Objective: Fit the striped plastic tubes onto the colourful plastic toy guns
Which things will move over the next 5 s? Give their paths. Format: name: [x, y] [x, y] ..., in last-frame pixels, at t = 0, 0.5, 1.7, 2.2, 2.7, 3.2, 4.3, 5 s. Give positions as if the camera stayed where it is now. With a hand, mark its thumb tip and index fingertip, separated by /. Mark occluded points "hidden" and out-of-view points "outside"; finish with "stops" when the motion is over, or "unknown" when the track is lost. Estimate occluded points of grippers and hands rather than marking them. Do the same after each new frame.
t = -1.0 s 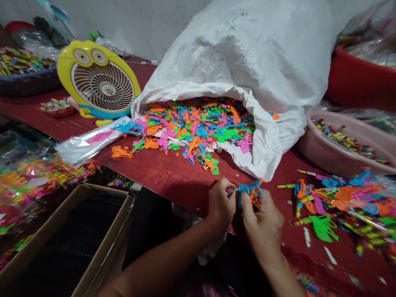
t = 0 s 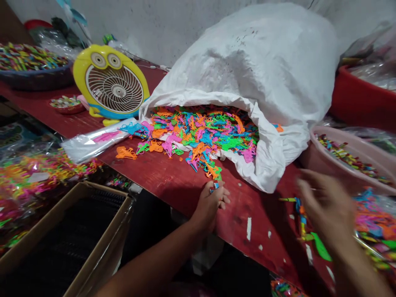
green and orange toy guns: [213, 172] [224, 175] [261, 206] [260, 208] [259, 209] [258, 210] hidden hidden
small bunch of striped tubes: [215, 187] [210, 187] [236, 201] [238, 204] [239, 205] [239, 206] [219, 182] [220, 181]
left hand: [225, 187]/[223, 184] [219, 182]/[218, 184] [246, 205]/[248, 199] [244, 206]/[246, 202] [243, 206]/[246, 205] [243, 206]/[246, 205] [227, 185]/[226, 178] [223, 180]/[226, 181]
right hand: [299, 182]/[299, 174] [225, 175]/[223, 172] [264, 196]/[266, 200] [264, 199]/[269, 201] [261, 202]/[268, 204] [260, 202]/[267, 204] unknown

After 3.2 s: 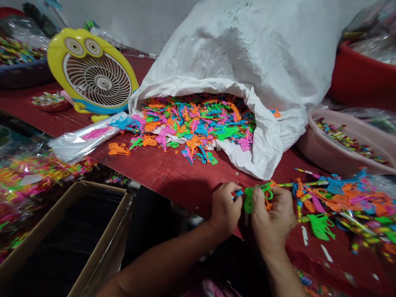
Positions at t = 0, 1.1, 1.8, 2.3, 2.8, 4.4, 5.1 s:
green and blue toy guns: hidden hidden [236, 148] [248, 185] [262, 187] hidden hidden
small bunch of striped tubes: [236, 194] [216, 172] [216, 172] [233, 187] [235, 186] hidden hidden
left hand: [240, 194]/[243, 193] [224, 174]/[222, 168] [220, 170]/[223, 170] [243, 188]/[244, 191] [239, 186]/[244, 185] [203, 159]/[207, 147] [212, 164]/[211, 153]

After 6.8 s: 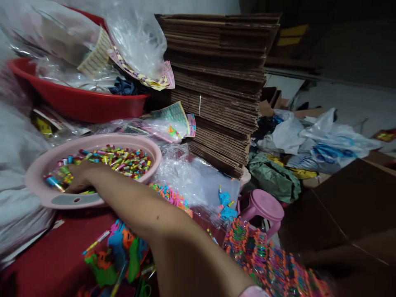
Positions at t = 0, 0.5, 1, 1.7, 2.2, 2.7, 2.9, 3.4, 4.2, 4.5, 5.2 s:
pink plastic basin of striped tubes: [96, 167] [92, 165] [110, 165] [101, 168] [98, 164] [95, 161] [99, 161] [105, 163] [109, 162] [99, 161] [98, 164]
pile of toy guns fitted with tubes: [124, 256] [124, 256] [124, 256] [124, 256] [142, 259] [163, 225] [178, 199] [181, 206] stops
right hand: [58, 189]/[66, 169] [52, 185]/[57, 173] [55, 201]/[42, 189] outside outside outside/[96, 288] [142, 243]/[130, 229] [116, 226]/[112, 208] [30, 279]/[5, 253] [26, 292]/outside outside

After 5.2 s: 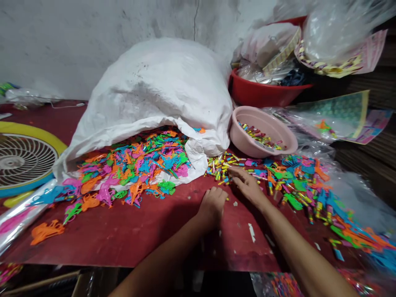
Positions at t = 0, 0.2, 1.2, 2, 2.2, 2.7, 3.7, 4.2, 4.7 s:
handful of striped tubes: hidden [216, 183] [201, 186] [211, 188] [205, 185] [199, 185] [228, 197] [203, 187] [201, 187]
left hand: [223, 200]/[226, 200] [217, 187]/[219, 183] [208, 183]/[205, 180] [210, 190]/[212, 187] [206, 186]/[208, 185] [201, 181]/[199, 184] [227, 201]/[233, 188] [211, 183]/[209, 180] [210, 185]/[207, 183]
right hand: [237, 177]/[229, 169] [243, 178]/[236, 168] [232, 189]/[225, 182] [219, 191]/[214, 180] [226, 188]/[220, 178] [209, 186]/[204, 186] [232, 200]/[228, 196] [246, 192]/[242, 190] [211, 196]/[211, 199]

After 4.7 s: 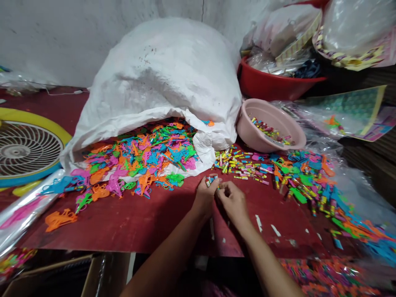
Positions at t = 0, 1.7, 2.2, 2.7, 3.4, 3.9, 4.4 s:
handful of striped tubes: [211, 181] outside hidden hidden [221, 187] [212, 186] [207, 186]
left hand: [220, 179]/[216, 176] outside/[142, 256] unknown

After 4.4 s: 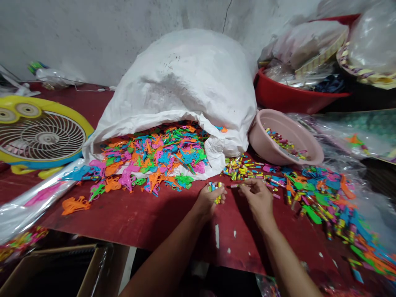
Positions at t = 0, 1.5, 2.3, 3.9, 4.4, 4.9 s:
handful of striped tubes: [216, 191] [208, 190] [211, 189] hidden hidden [194, 219]
right hand: [240, 185]/[240, 184] [232, 177]/[229, 173] [223, 201]/[216, 190] [215, 200]/[211, 196] unknown

